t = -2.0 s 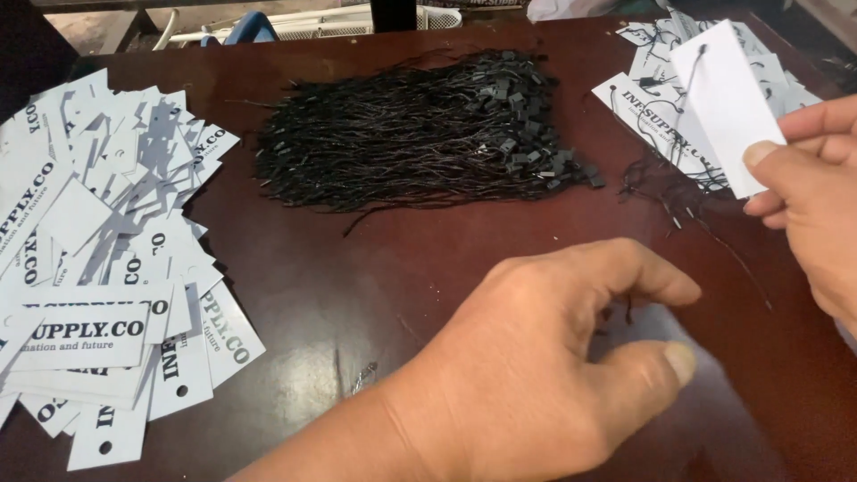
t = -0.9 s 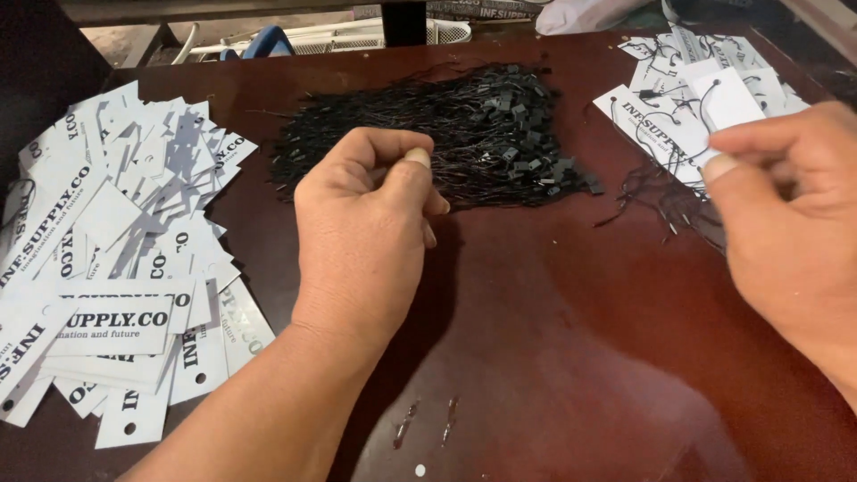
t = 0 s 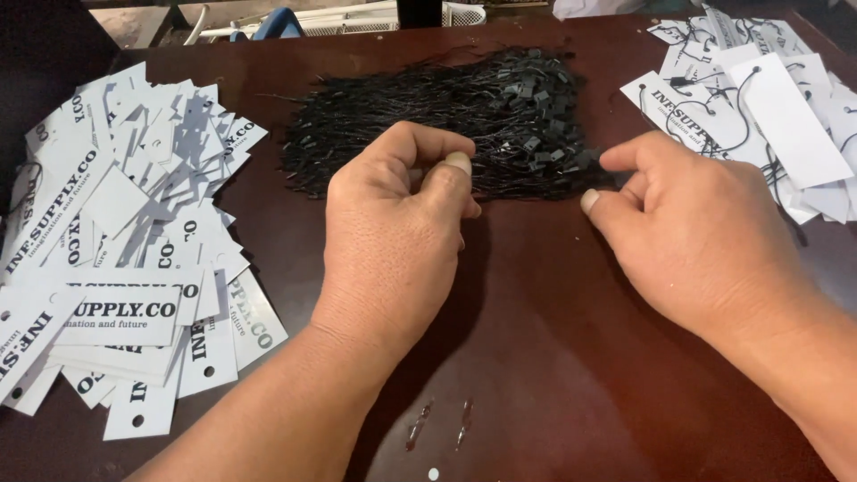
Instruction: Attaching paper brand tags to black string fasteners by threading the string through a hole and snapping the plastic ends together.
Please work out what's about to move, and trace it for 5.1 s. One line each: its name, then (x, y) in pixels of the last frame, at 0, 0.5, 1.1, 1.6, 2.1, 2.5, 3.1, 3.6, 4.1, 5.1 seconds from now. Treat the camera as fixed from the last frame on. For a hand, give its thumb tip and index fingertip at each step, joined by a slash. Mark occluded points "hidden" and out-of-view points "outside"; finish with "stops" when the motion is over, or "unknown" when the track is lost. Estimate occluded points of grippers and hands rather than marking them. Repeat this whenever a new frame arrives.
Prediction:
black string fastener: hidden hidden (601, 197) (568, 203) (584, 211) (582, 212) (599, 194) (644, 167) (597, 192) (547, 202)
left hand: (454, 166)/(478, 159) (458, 173)/(484, 168) (482, 185)/(500, 193) (547, 230)/(568, 180) (528, 211)/(529, 219) (523, 196)/(521, 205) (520, 197)/(519, 206) (435, 154)/(451, 160) (482, 172)/(491, 182) (534, 210)/(547, 168)
right hand: (597, 197)/(605, 173) (608, 196)/(610, 173) (625, 182)/(629, 193) (585, 200)/(597, 200) (635, 186)/(628, 200) (619, 209)/(606, 202) (604, 187)/(600, 202) (661, 173)/(634, 197) (619, 189)/(617, 175) (545, 228)/(555, 205)

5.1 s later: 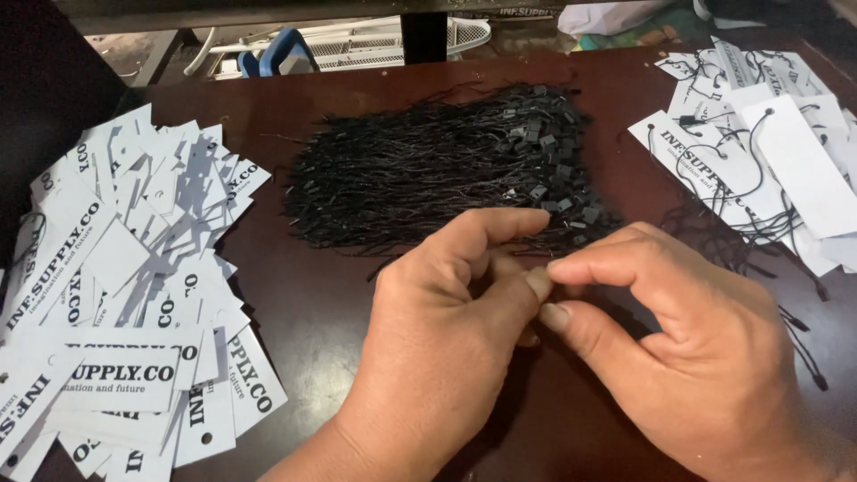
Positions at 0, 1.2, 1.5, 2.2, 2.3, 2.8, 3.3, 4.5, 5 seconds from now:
white paper brand tag: hidden hidden hidden hidden hidden (377, 257) (491, 313) (590, 268) (585, 359)
black string fastener: (552, 268) (552, 278) (552, 281) (551, 278) (550, 278) (545, 298) (565, 280) (606, 248) (603, 263)
left hand: (539, 276)/(552, 230) (105, 211)/(43, 240) (101, 218)/(80, 253) (117, 184)/(54, 164) (125, 168)/(74, 154) (325, 166)/(311, 217) (445, 256)/(437, 239) (603, 307)/(608, 305) (585, 271)/(573, 281)
right hand: (550, 294)/(560, 274) (563, 292)/(564, 301) (563, 291)/(562, 299) (564, 289)/(562, 296) (563, 288)/(562, 296) (555, 302)/(560, 308) (575, 285)/(581, 278) (604, 256)/(612, 271) (597, 258)/(587, 267)

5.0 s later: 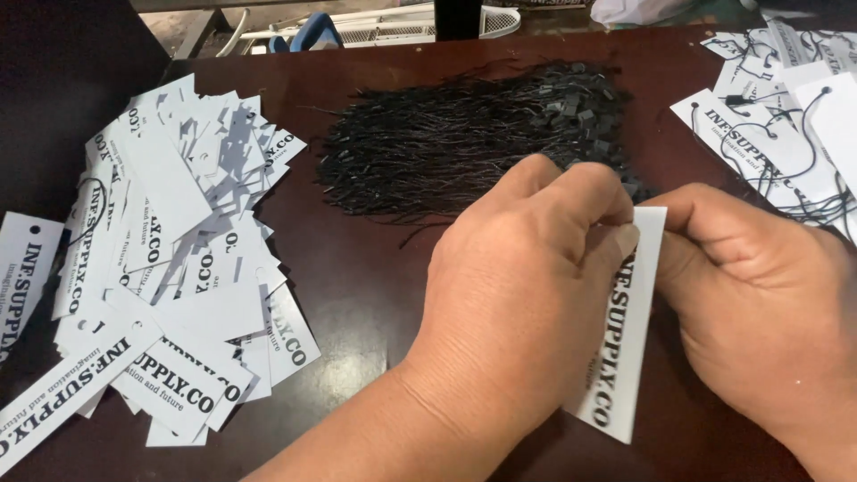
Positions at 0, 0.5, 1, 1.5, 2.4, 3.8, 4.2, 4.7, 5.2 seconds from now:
white paper brand tag: (621, 321) (620, 326) (640, 284) (658, 276) (740, 185) outside outside outside outside
black string fastener: (643, 230) (615, 221) (563, 197) (613, 197) (786, 110) outside (839, 127) stops
left hand: (625, 233)/(612, 243) (604, 223)/(579, 236) (490, 162)/(502, 193) (541, 196)/(529, 193) (563, 268)/(555, 274) (558, 276)/(551, 290) (556, 276)/(551, 290) (555, 270)/(546, 283) (553, 264)/(544, 278)
right hand: (634, 229)/(623, 239) (623, 268)/(607, 254) (632, 229)/(624, 176) (649, 231)/(643, 188) (710, 195)/(761, 127) outside outside (707, 227)/(686, 208) (646, 287)/(622, 290)

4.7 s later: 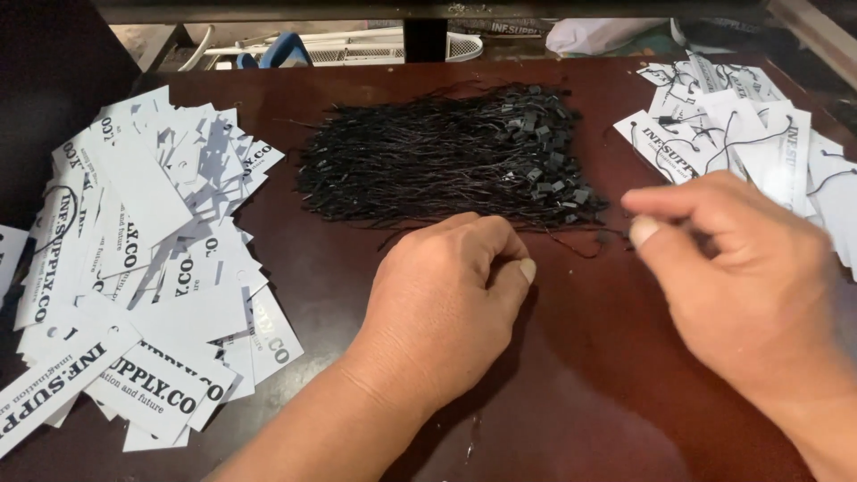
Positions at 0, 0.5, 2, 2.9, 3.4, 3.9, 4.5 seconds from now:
black string fastener: (583, 245) (583, 245) (587, 265) (669, 225) (657, 217) (561, 232) (519, 238)
left hand: (518, 266)/(511, 278) (516, 260)/(509, 273) (548, 294)/(549, 242) (440, 200)/(434, 214) (415, 191)/(414, 205) (558, 243)/(542, 230) (499, 230)/(513, 230)
right hand: (644, 225)/(627, 209) (597, 278)/(576, 282) (608, 256)/(612, 262) (688, 213)/(701, 209) (680, 221)/(672, 211) (584, 259)/(580, 205) (533, 251)/(523, 243)

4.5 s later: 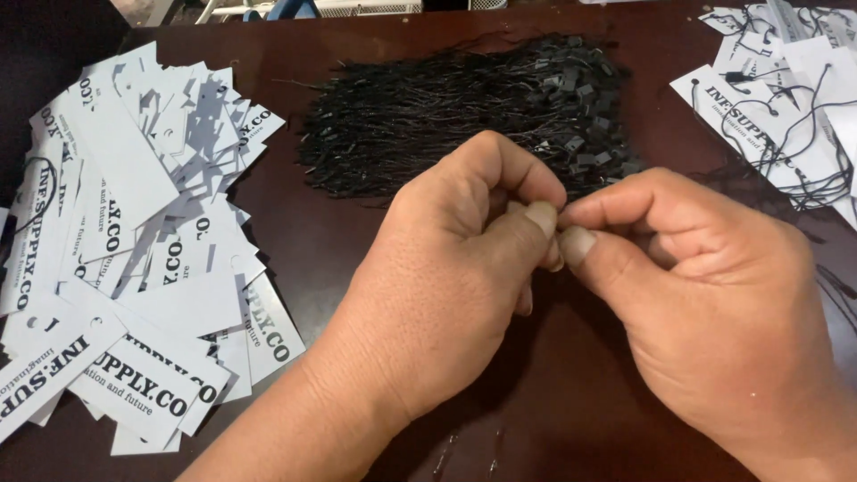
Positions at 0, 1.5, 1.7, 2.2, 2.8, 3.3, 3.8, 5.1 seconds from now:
white paper brand tag: (54, 367) (54, 367) (58, 341) (62, 333) (35, 391) (49, 354) (212, 299) (602, 273)
black string fastener: (560, 225) (572, 220) (576, 218) (571, 222) (571, 221) (570, 223) (577, 214) (621, 186)
left hand: (536, 216)/(554, 216) (102, 294)/(90, 272) (30, 319)/(25, 283) (117, 314)/(93, 285) (112, 321)/(31, 329) (83, 264)/(54, 306) (228, 215)/(223, 192) (606, 240)/(621, 196)
right hand: (575, 239)/(562, 229) (583, 233)/(575, 250) (588, 232)/(579, 252) (585, 235)/(575, 251) (587, 234)/(575, 256) (587, 233)/(574, 251) (594, 223)/(586, 242) (625, 200)/(625, 207)

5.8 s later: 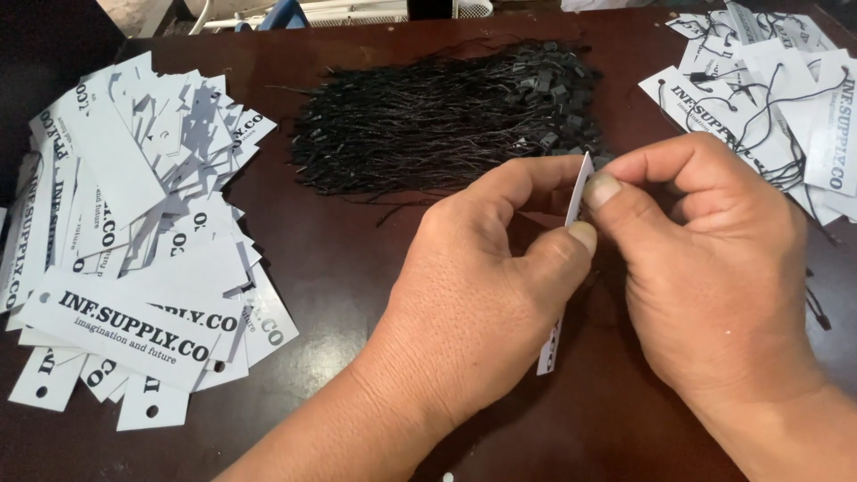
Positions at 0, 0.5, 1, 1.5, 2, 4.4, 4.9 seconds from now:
white paper brand tag: (565, 261) (565, 268) (558, 279) (576, 316) (583, 260) outside (855, 150)
black string fastener: (593, 175) (593, 177) (588, 177) (561, 197) (544, 188) (832, 102) (806, 118)
left hand: (576, 229)/(598, 179) (580, 229)/(596, 183) (563, 185)/(587, 196) (537, 192)/(525, 220) (507, 174)/(498, 207) (504, 193)/(506, 208) (512, 196)/(512, 215)
right hand: (600, 186)/(605, 190) (600, 188)/(601, 195) (588, 194)/(595, 198) (622, 201)/(562, 222) (591, 207)/(582, 203) outside (847, 173)/(854, 127)

